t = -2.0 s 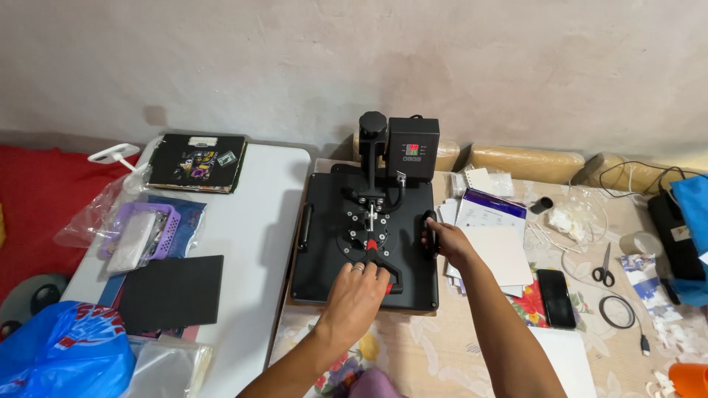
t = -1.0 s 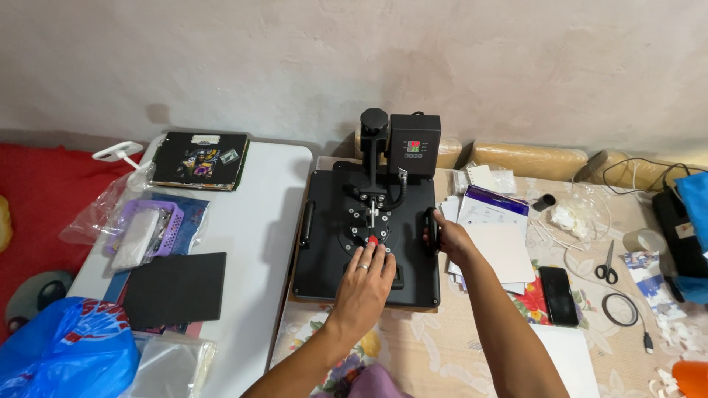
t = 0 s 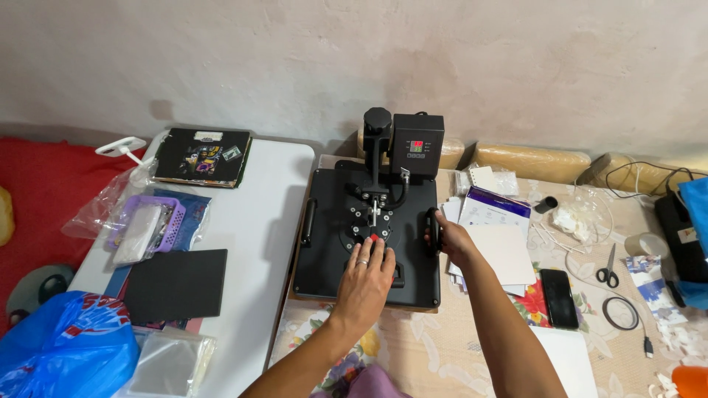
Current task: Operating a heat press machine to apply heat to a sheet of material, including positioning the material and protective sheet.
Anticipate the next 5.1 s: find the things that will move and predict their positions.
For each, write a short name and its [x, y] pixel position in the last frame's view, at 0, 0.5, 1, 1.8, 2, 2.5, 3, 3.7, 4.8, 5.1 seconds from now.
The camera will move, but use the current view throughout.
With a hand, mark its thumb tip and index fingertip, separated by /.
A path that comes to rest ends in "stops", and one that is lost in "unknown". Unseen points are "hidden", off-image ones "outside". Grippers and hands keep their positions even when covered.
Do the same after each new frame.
left hand: [392, 271]/[390, 250] [380, 272]/[391, 250] [382, 272]/[393, 250] [381, 273]/[393, 253] [378, 272]/[394, 248] [374, 267]/[382, 273] [378, 281]/[385, 291] [409, 291]/[386, 288] [398, 288]/[385, 287] [394, 287]/[385, 288]

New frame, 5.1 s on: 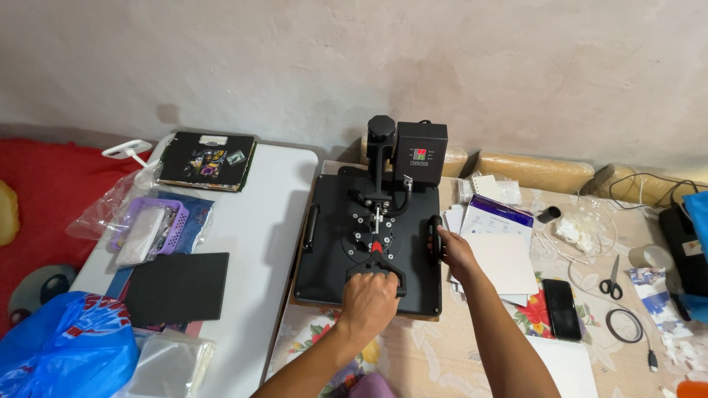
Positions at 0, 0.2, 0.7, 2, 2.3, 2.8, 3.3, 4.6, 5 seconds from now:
left hand: [395, 295]/[386, 296] [395, 293]/[387, 294] [397, 294]/[387, 294] [399, 299]/[388, 294] [400, 297]/[388, 294] [401, 297]/[389, 296] [402, 298]/[390, 296] [404, 300]/[392, 295] [410, 303]/[396, 293]
right hand: [438, 226]/[433, 233] [438, 226]/[433, 233] [438, 226]/[433, 234] [437, 226]/[433, 233] [437, 226]/[432, 234] [438, 226]/[433, 233] [438, 226]/[433, 234] [445, 234]/[447, 230] [447, 235]/[449, 232]

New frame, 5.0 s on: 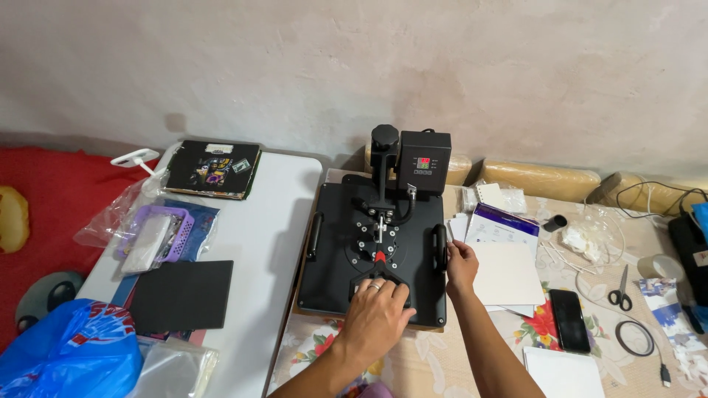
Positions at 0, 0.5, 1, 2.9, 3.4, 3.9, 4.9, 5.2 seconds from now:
left hand: [414, 312]/[400, 302] [413, 312]/[398, 302] [402, 305]/[395, 306] [390, 299]/[397, 297] [399, 309]/[397, 294] [401, 310]/[397, 293] [407, 315]/[400, 288] [406, 314]/[400, 287]
right hand: [451, 243]/[453, 240] [449, 243]/[450, 238] [448, 241]/[451, 237] [510, 357]/[449, 337] unknown

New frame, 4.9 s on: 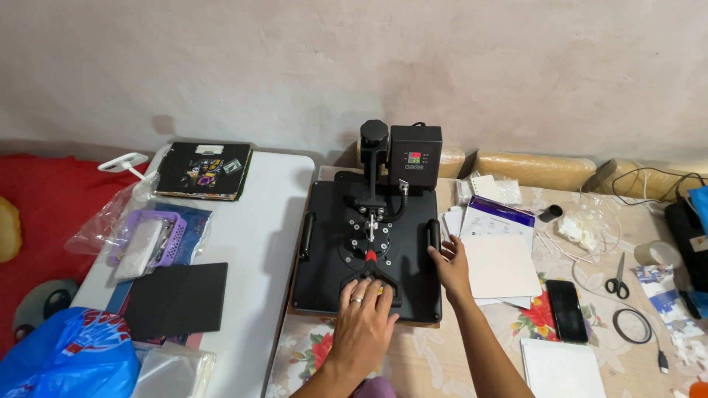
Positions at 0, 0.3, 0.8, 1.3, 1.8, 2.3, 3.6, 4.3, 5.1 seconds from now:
left hand: [398, 315]/[389, 288] [396, 313]/[390, 287] [396, 313]/[390, 287] [396, 313]/[390, 287] [397, 313]/[391, 288] [394, 314]/[390, 291] [399, 316]/[390, 289] [380, 302]/[388, 291] [384, 293]/[389, 288]
right hand: [432, 247]/[452, 235] [426, 245]/[444, 231] [421, 249]/[440, 230] stops

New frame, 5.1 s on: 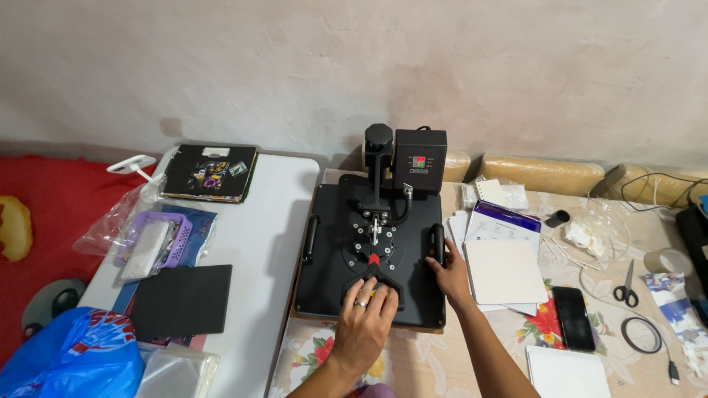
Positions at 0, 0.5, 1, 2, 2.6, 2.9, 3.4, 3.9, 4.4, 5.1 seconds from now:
black swing-away heat press: [373, 239] [372, 237] [374, 237] [375, 232] [369, 233] [350, 222] [322, 200] [318, 178] [316, 171] [318, 172]
left hand: [387, 298]/[393, 292] [391, 291]/[400, 285] [380, 207]/[395, 193] [388, 143]/[377, 113] [412, 299]/[406, 269] [382, 298]/[387, 273] [318, 270]/[319, 252] [276, 227]/[269, 226] [272, 216]/[264, 218] [297, 309]/[298, 316]
right hand: [428, 258]/[443, 236] [430, 259]/[443, 237] [433, 257]/[447, 236] [429, 258]/[449, 236] [423, 275]/[439, 252] [383, 296]/[386, 275] [353, 320]/[356, 292] [440, 346]/[448, 330] [442, 347]/[453, 332] [444, 324]/[440, 328]

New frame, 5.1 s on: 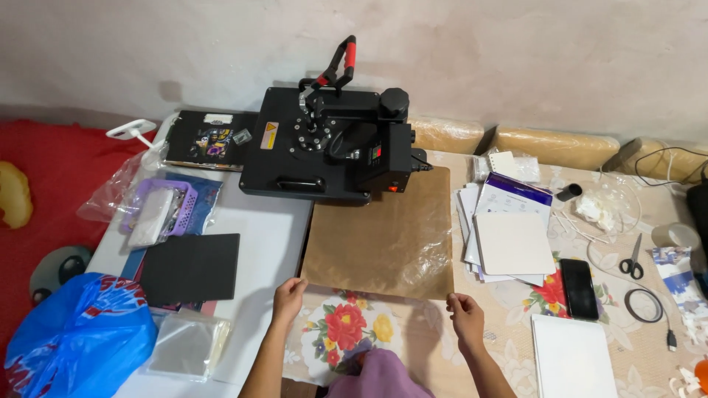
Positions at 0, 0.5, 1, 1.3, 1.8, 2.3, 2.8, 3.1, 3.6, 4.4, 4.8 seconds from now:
brown protective sheet: [379, 237] [370, 291] [373, 370] [384, 390] [385, 352] [384, 344] stops
white square transfer sheet: hidden [388, 227] [388, 227] [388, 227] [388, 227] [388, 227] [391, 235] [389, 238] [389, 278] [358, 307] [296, 396]
left hand: [306, 279]/[307, 286] [292, 347]/[294, 354] outside outside [331, 311]/[330, 316] [338, 268]/[339, 274] [349, 234]/[353, 249] [351, 237]/[352, 253] [346, 283]/[346, 290] [324, 344]/[315, 338] outside
right hand: [452, 294]/[448, 298] [445, 370]/[446, 368] outside outside [469, 336]/[461, 329] [434, 273]/[436, 273] [428, 252]/[427, 258] [424, 253]/[424, 260] [431, 305]/[436, 311] [398, 307]/[401, 298] [321, 382]/[315, 360]

